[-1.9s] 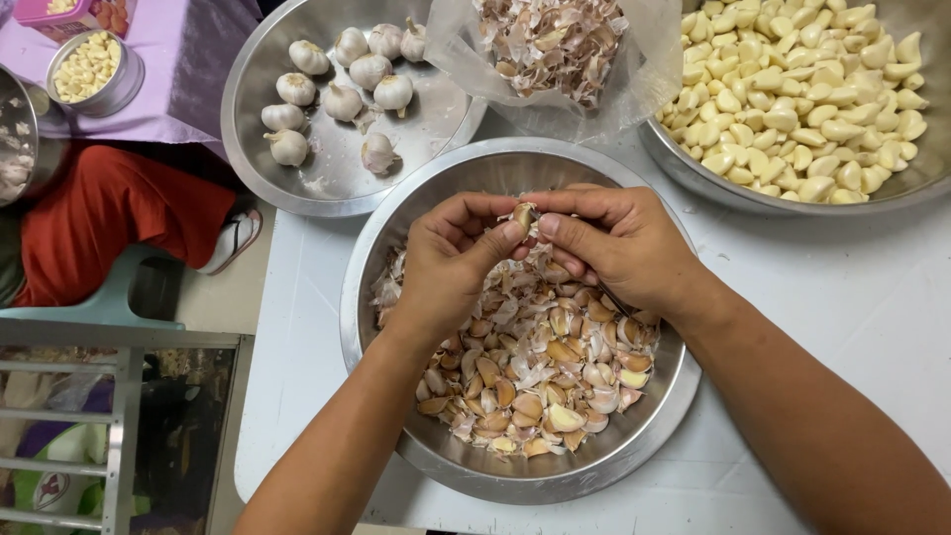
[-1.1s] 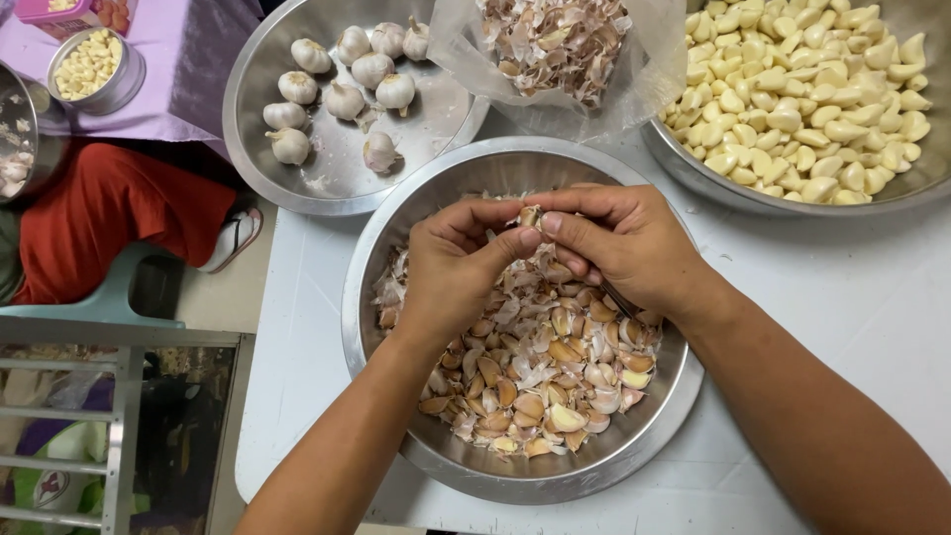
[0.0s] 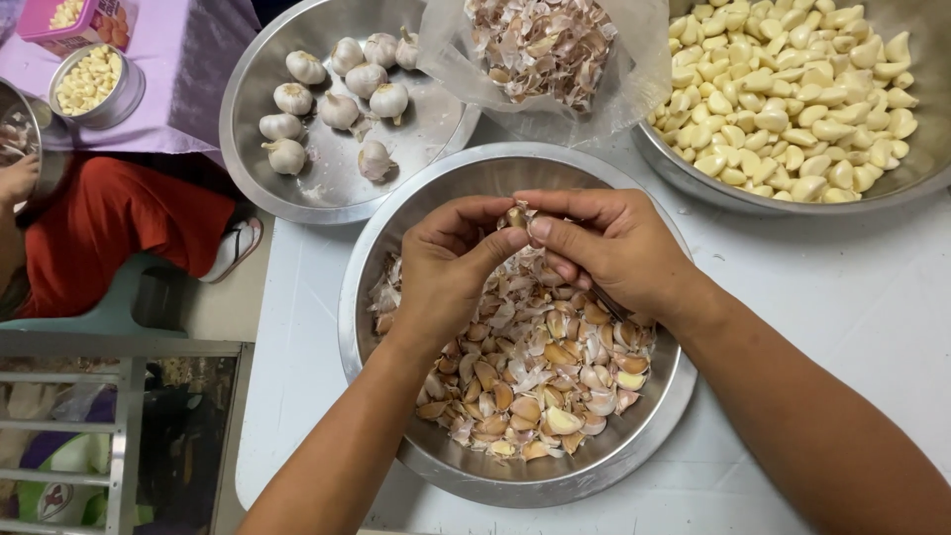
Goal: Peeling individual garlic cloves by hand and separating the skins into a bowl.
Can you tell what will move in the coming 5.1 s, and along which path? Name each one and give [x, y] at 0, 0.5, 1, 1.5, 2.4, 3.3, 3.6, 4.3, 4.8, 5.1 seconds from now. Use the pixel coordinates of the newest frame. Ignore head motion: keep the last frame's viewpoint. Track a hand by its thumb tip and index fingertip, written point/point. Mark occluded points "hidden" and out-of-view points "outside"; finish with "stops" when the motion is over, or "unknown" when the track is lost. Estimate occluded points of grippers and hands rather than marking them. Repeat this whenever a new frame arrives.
left hand: [526, 231]/[510, 200] [532, 234]/[513, 203] [523, 228]/[506, 204] [529, 229]/[511, 210] [512, 227]/[491, 207] [520, 235]/[503, 210] [512, 231]/[504, 203] [516, 234]/[510, 205] [515, 236]/[505, 194] [507, 231]/[496, 191]
right hand: [540, 229]/[526, 198] [547, 221]/[532, 199] [535, 229]/[524, 197] [536, 223]/[521, 201] [536, 230]/[520, 203] [539, 231]/[526, 208] [544, 219]/[529, 203] [544, 225]/[530, 208] [564, 195]/[552, 181] [542, 222]/[530, 181]

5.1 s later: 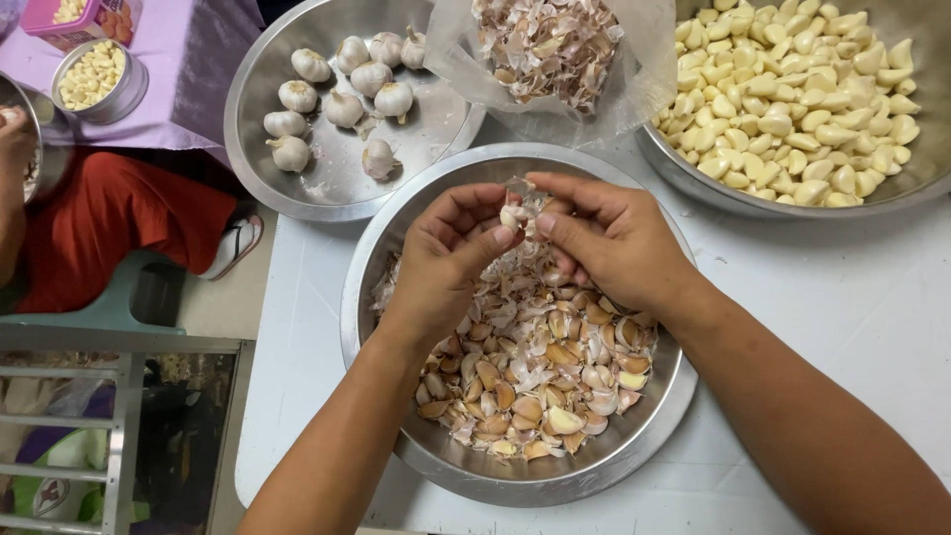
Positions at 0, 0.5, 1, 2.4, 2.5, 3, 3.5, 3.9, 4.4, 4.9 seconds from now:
left hand: [511, 232]/[500, 191] [510, 229]/[503, 202] [514, 230]/[505, 203] [512, 224]/[484, 192] [515, 225]/[483, 192] [521, 230]/[482, 190] [513, 231]/[480, 180] [512, 231]/[477, 180] [495, 226]/[489, 191] [505, 230]/[506, 198]
right hand: [546, 223]/[534, 182] [538, 242]/[521, 199] [561, 213]/[546, 190] [538, 235]/[527, 208] [538, 235]/[528, 212] [542, 223]/[538, 208] [544, 224]/[534, 180] [535, 239]/[522, 200] [549, 216]/[538, 187] [540, 229]/[524, 198]

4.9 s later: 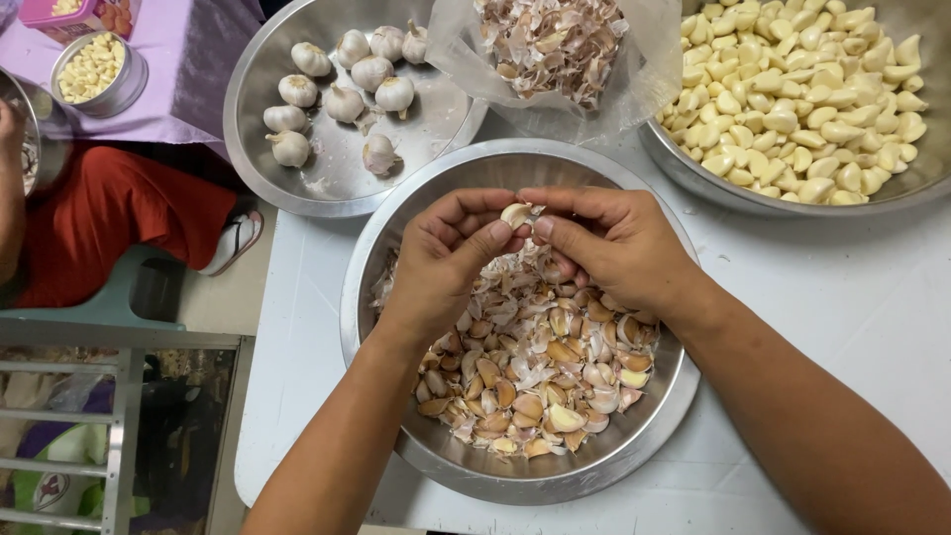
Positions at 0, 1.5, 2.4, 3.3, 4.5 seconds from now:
left hand: [507, 227]/[508, 195] [499, 211]/[516, 196] [495, 212]/[517, 208] [487, 209]/[502, 205] [511, 229]/[514, 210]
right hand: [542, 227]/[526, 195] [565, 205]/[552, 183] [536, 246]/[517, 226] [540, 234]/[522, 202] [551, 212]/[535, 197]

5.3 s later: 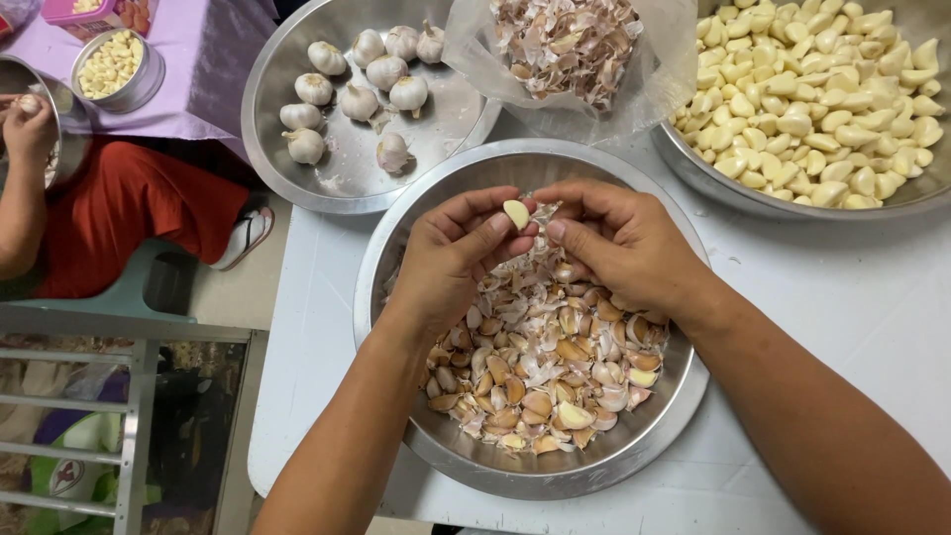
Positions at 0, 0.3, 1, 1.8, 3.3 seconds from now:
garlic clove: [516, 213] [513, 212] [522, 223] [494, 203] [531, 248]
left hand: [510, 220]/[514, 194] [509, 212]/[508, 200] [515, 221]/[515, 213] [487, 199]/[485, 191] [530, 256]/[526, 240]
right hand: [552, 228]/[535, 198] [547, 222]/[524, 208] [549, 220]/[527, 194] [557, 231]/[540, 222] [547, 268]/[529, 240]

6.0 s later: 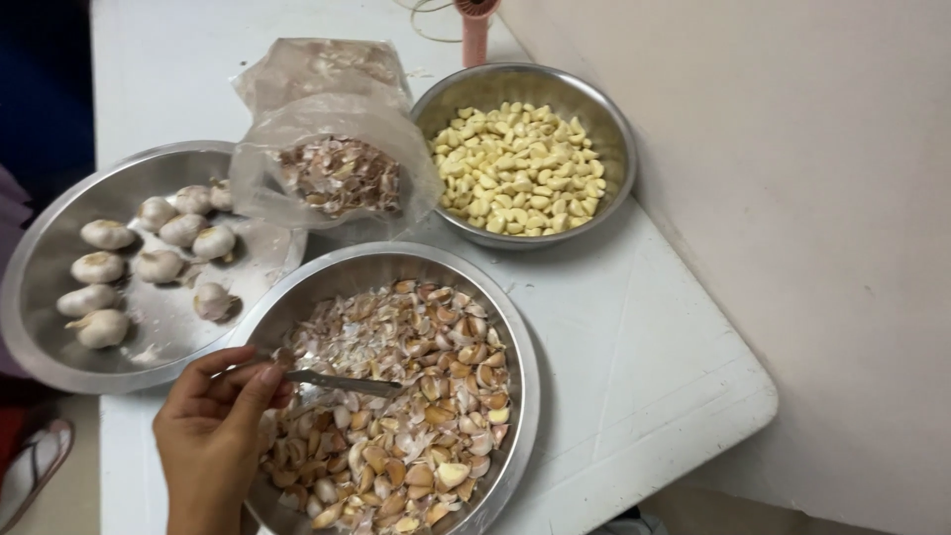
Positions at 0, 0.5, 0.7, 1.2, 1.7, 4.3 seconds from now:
small metal knife: [339, 382] [336, 380] [340, 377] [339, 379] [340, 379] [376, 382]
black remote with white buttons: hidden hidden hidden outside [897, 333] hidden
left hand: [276, 368]/[257, 353] [273, 360]/[253, 350] [276, 360]/[255, 348] [277, 362]/[253, 352] [274, 360]/[255, 352] [339, 373]/[325, 359]

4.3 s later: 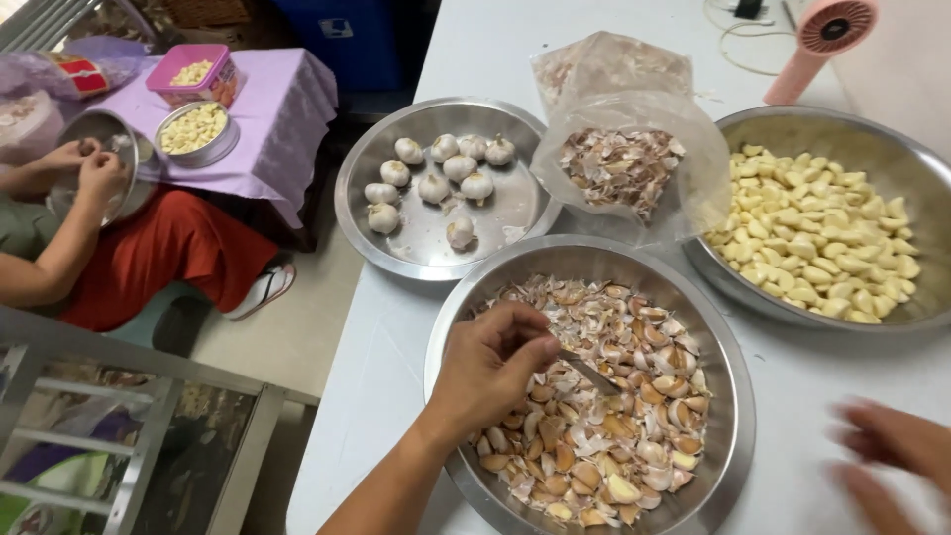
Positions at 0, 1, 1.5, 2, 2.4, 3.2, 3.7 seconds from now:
small metal knife: [584, 369] [608, 324] [611, 319] [616, 322] [623, 310] hidden hidden
left hand: [557, 344]/[549, 326] [558, 312]/[559, 308] [535, 386]/[545, 381] [549, 390]/[555, 389] [564, 323]/[586, 306] [580, 336]/[586, 316] [590, 339]/[597, 326]
right hand: [770, 464]/[793, 379] [622, 344]/[598, 331] [627, 334]/[604, 335] [624, 341]/[608, 336] [636, 328]/[615, 301] [628, 337]/[606, 318] [623, 339]/[603, 315]

